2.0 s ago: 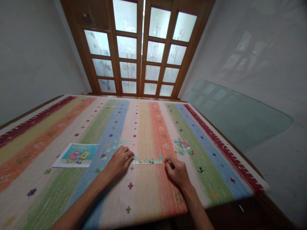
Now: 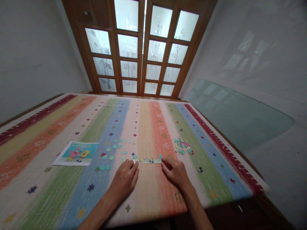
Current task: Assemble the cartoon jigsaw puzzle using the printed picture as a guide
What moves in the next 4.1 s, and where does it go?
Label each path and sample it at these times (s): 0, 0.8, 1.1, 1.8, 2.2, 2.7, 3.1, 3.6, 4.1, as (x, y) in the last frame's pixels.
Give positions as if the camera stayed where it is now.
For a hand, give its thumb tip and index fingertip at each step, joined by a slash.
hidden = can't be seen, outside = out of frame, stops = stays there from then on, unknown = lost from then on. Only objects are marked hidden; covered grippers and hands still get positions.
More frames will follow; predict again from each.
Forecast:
teal puzzle piece: (119, 146) (119, 146) (119, 146) (119, 146) (120, 146) (120, 147) (129, 149) (133, 151) (135, 152)
left hand: (137, 169)/(141, 166) (137, 171)/(143, 164) (137, 172)/(143, 165) (138, 172)/(144, 166) (121, 150)/(124, 148) (119, 147)/(119, 149) (129, 151)/(130, 149) (133, 152)/(134, 150) (135, 153)/(135, 153)

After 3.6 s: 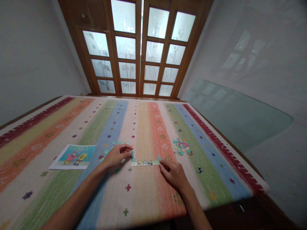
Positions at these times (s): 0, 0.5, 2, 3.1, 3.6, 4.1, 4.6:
left hand: (131, 153)/(132, 152) (133, 155)/(134, 155) (96, 169)/(99, 164) (108, 163)/(110, 159) (114, 161)/(116, 162) (121, 156)/(124, 154) (121, 150)/(123, 149)
right hand: (161, 165)/(158, 164) (161, 165)/(159, 165) (161, 165)/(159, 165) (154, 169)/(152, 172) stops

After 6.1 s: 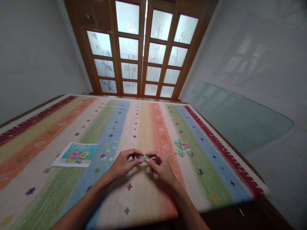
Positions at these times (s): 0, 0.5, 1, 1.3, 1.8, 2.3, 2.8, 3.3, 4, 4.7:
teal puzzle piece: (143, 158) (155, 154) (160, 155) stops
left hand: (143, 160)/(143, 157) (142, 160)/(143, 159) (118, 151)/(119, 151) (115, 153)/(116, 154) (114, 154)/(115, 154) (115, 153)/(116, 154) (128, 162)/(131, 161) (170, 187)/(167, 169) stops
right hand: (146, 160)/(145, 157) (155, 153)/(155, 153) (161, 155)/(159, 155) (161, 154)/(159, 156) (161, 154)/(159, 156) (161, 155)/(160, 156) (161, 154)/(160, 154) (161, 155)/(159, 154) (162, 157)/(162, 157) (161, 157)/(159, 157)

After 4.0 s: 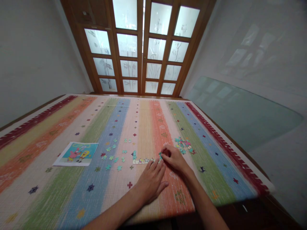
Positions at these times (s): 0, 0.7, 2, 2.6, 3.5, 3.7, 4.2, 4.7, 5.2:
teal puzzle piece: (160, 154) (160, 154) (148, 144) (152, 146) (158, 148) (158, 151) stops
teal puzzle piece: (108, 167) (108, 167) (108, 167) (108, 168) (137, 146) (138, 147) hidden hidden hidden
left hand: (170, 184)/(167, 165) (170, 184)/(166, 166) (127, 172)/(130, 166) (110, 166)/(109, 168) (135, 147)/(138, 145) stops
right hand: (163, 155)/(162, 155) (162, 155)/(159, 155) (150, 145)/(147, 143) (139, 152)/(135, 149) (160, 148)/(157, 149) (160, 151)/(157, 151) (161, 152)/(159, 153) stops

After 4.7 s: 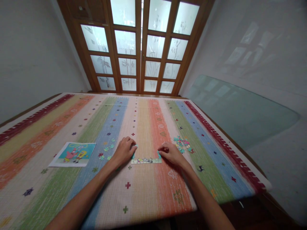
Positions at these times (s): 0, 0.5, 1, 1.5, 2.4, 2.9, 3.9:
teal puzzle piece: hidden hidden hidden hidden (138, 152) (130, 148) (133, 148)
left hand: (135, 146)/(135, 147) (135, 145)/(136, 146) (155, 170)/(161, 168) (157, 169)/(162, 160) (138, 151)/(138, 151) (129, 146)/(132, 148) (135, 147)/(137, 148)

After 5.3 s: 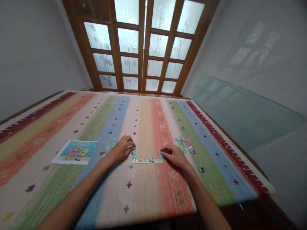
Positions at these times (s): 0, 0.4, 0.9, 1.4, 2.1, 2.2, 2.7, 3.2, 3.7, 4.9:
teal puzzle piece: (115, 159) (115, 159) (115, 159) (115, 159) (115, 159) (115, 159) (115, 159) (115, 159) (115, 159) (147, 156)
left hand: (135, 147)/(135, 150) (133, 148)/(135, 149) (134, 162)/(134, 154) (132, 160)/(133, 153) (111, 165)/(114, 159) (114, 168)/(116, 162) (119, 151)/(122, 148) (113, 151)/(118, 151) (113, 161)/(116, 159) (144, 157)/(145, 159)
right hand: (162, 153)/(161, 153) (162, 153)/(161, 152) (162, 161)/(161, 154) (160, 161)/(160, 153) (160, 163)/(160, 153) (160, 162)/(160, 153) (161, 157)/(160, 153) (161, 156)/(160, 153) (162, 154)/(161, 154) (148, 158)/(148, 155)

